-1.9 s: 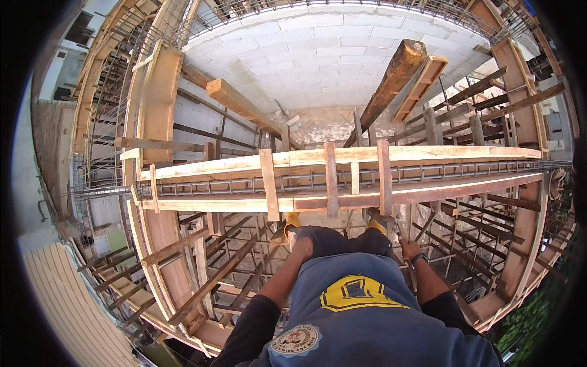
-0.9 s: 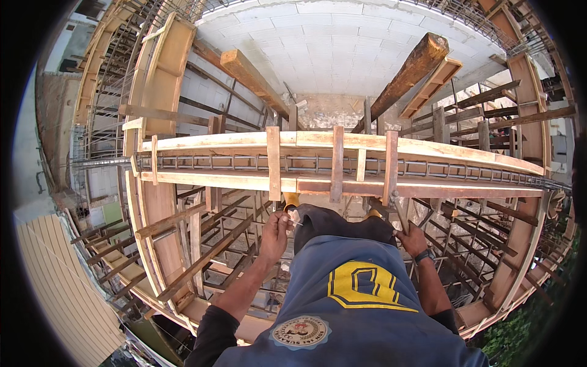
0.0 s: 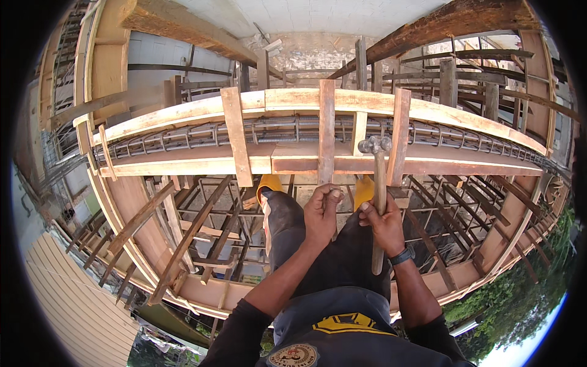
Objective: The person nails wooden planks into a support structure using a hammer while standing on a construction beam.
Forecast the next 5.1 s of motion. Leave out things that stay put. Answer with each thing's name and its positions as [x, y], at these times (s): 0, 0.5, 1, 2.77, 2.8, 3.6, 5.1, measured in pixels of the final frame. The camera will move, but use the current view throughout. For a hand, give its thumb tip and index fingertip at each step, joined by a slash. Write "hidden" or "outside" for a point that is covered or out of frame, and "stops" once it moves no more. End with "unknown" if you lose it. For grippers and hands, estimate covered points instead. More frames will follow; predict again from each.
hammer with wooden handle: [379, 178] [368, 164] [360, 158] [350, 113] [353, 111] [365, 122] [338, 119]
small steel nail: [350, 201] [326, 123] [307, 69] [332, 91] [333, 90] [321, 90] [323, 93]
left hand: [336, 193]/[338, 191] [318, 65]/[316, 61] [314, 73]/[313, 70] [328, 95]/[329, 91] [329, 95]/[329, 91] [328, 126]/[312, 123] [321, 95]/[322, 92]
right hand: [365, 203]/[370, 202] [359, 183]/[362, 187] [352, 178]/[355, 179] [353, 134]/[359, 133] [353, 133]/[360, 134] [363, 148]/[368, 150] [321, 141]/[333, 140]

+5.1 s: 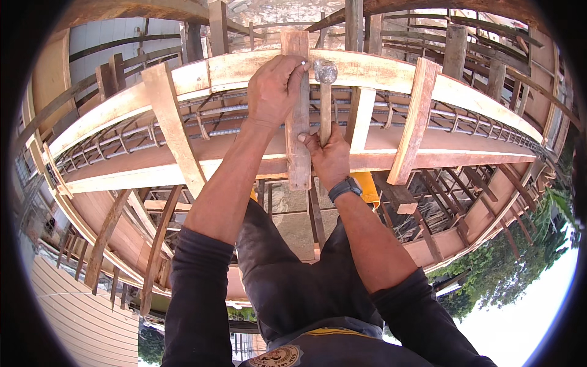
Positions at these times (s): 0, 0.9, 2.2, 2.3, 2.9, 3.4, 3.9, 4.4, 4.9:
hammer with wooden handle: [326, 103] [325, 105] [335, 107] [336, 107] [326, 105] [329, 110] [327, 110] [338, 103] [330, 85]
small steel nail: [304, 64] [306, 76] [316, 73] [316, 71] [301, 65] [269, 65] [275, 65] [294, 60] hidden
left hand: [302, 70]/[304, 65] [303, 72]/[303, 66] [311, 76]/[317, 67] [307, 75]/[316, 67] [305, 74]/[306, 65] [276, 68]/[275, 60] [284, 68]/[282, 60] [292, 69]/[291, 62] [294, 71]/[295, 63]
right hand: [302, 136]/[318, 132] [301, 136]/[316, 128] [315, 138]/[325, 137] [315, 136]/[326, 137] [310, 139]/[321, 138] [304, 141]/[316, 142] [302, 140]/[313, 141] [340, 137]/[336, 141] [339, 115]/[347, 126]

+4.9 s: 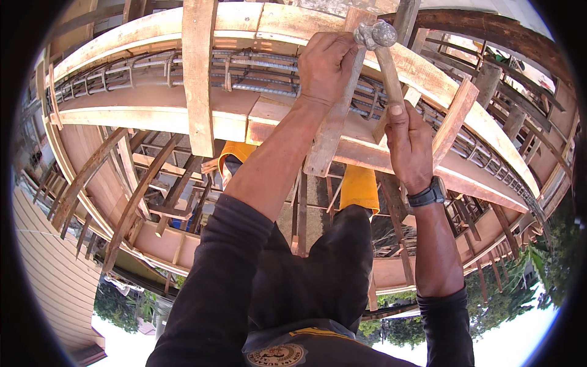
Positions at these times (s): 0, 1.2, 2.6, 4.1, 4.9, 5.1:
hammer with wooden handle: [389, 73] [459, 96] [421, 91] [392, 167] [388, 174] [390, 180]
left hand: [352, 48]/[356, 40] [356, 100]/[330, 91] [357, 102]/[332, 90] [267, 205]/[256, 191] [265, 264]/[263, 256] [270, 265]/[269, 257]
right hand: [393, 104]/[390, 119] [446, 133]/[424, 118] [422, 121]/[407, 118] [386, 187]/[392, 189] [383, 199]/[385, 198] [383, 202]/[385, 202]

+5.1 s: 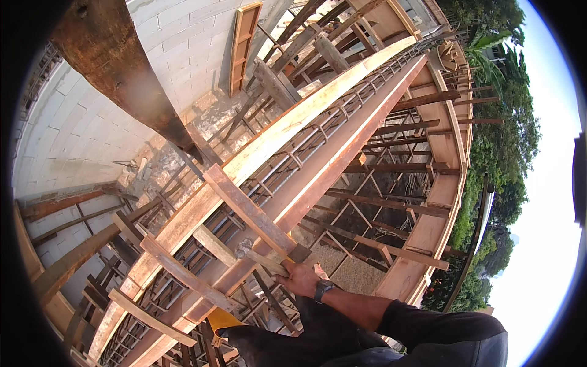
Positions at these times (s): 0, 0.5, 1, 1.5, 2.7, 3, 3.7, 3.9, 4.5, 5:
hammer with wooden handle: [265, 262] [280, 259] [252, 298] [254, 290] [248, 306] [251, 304] [263, 320] [253, 303] [263, 330] [246, 303]
small steel nail: hidden hidden [226, 363] [215, 303] [221, 296] stops
left hand: [273, 363]/[266, 360] outside [227, 363]/[221, 358] [213, 303]/[211, 298] [226, 299]/[217, 294] [229, 298]/[217, 296] [244, 294]/[236, 301] [245, 294]/[237, 300] [245, 292]/[237, 297] [246, 295]/[240, 295]
right hand: [276, 278]/[283, 271] [285, 277]/[294, 268] [255, 301]/[267, 313] [257, 295]/[271, 308] [259, 318]/[269, 301] [262, 314]/[270, 299] [267, 328]/[269, 308] [261, 313]/[267, 297] [265, 337]/[262, 317] [256, 314]/[267, 300]

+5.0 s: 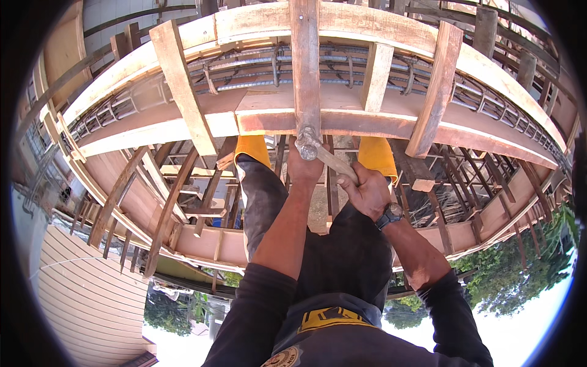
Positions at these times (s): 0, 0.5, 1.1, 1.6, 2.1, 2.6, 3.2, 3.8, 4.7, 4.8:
hammer with wooden handle: [331, 161] [339, 213] [341, 192] [338, 194] [425, 158] [434, 158] [419, 163] [406, 150] [407, 150] [374, 165]
short pale wooden block: [376, 77] [376, 77] [376, 77] [376, 77] [369, 73] [358, 70] [363, 78] [365, 75] [347, 171] [350, 168]
left hand: [323, 148]/[311, 142] [320, 147]/[308, 142] [323, 148]/[311, 144] [321, 149]/[307, 148] [381, 84]/[351, 66] [364, 71]/[338, 53] [374, 61]/[354, 56] [359, 66]/[351, 60] [365, 164]/[360, 137] [344, 154]/[347, 124]
right hand: [333, 184]/[352, 177] [335, 216]/[343, 198] [336, 207]/[344, 190] [338, 192]/[347, 186] [417, 181]/[409, 189] [420, 168]/[424, 170] [405, 183]/[407, 183] [394, 178]/[405, 165] [389, 195]/[396, 175] [364, 226]/[373, 179]

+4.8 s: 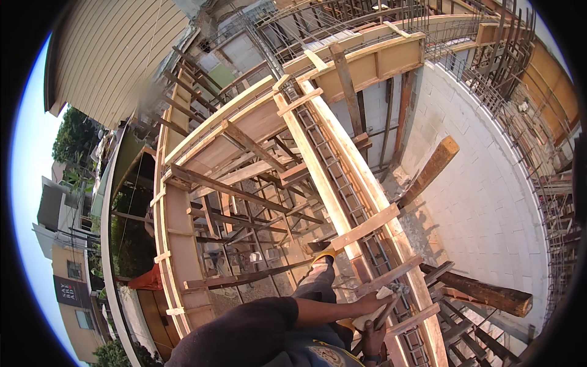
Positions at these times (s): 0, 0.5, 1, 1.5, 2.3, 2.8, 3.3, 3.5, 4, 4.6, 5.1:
hammer with wooden handle: [387, 310] [366, 334] outside [392, 356] outside [294, 356] outside outside outside hidden hidden
short pale wooden block: [375, 307] [385, 331] [374, 353] [358, 341] outside outside stops
reddish-brown wooden plank: [413, 321] [413, 321] [413, 321] [413, 321] [413, 321] [404, 317] [411, 348] [419, 357] outside stops
left hand: [394, 297]/[390, 296] [376, 292]/[369, 288] [400, 347]/[395, 352] [380, 341]/[376, 343] outside [405, 320]/[403, 301] [398, 352]/[408, 337] [413, 361]/[420, 348] outside/[445, 364] [441, 356]/[446, 343] [437, 356]/[442, 345]
right hand: [367, 323]/[374, 318] [375, 341]/[382, 342] outside [372, 356]/[375, 355] [301, 364]/[295, 364] [289, 352]/[279, 352] outside outside outside unknown

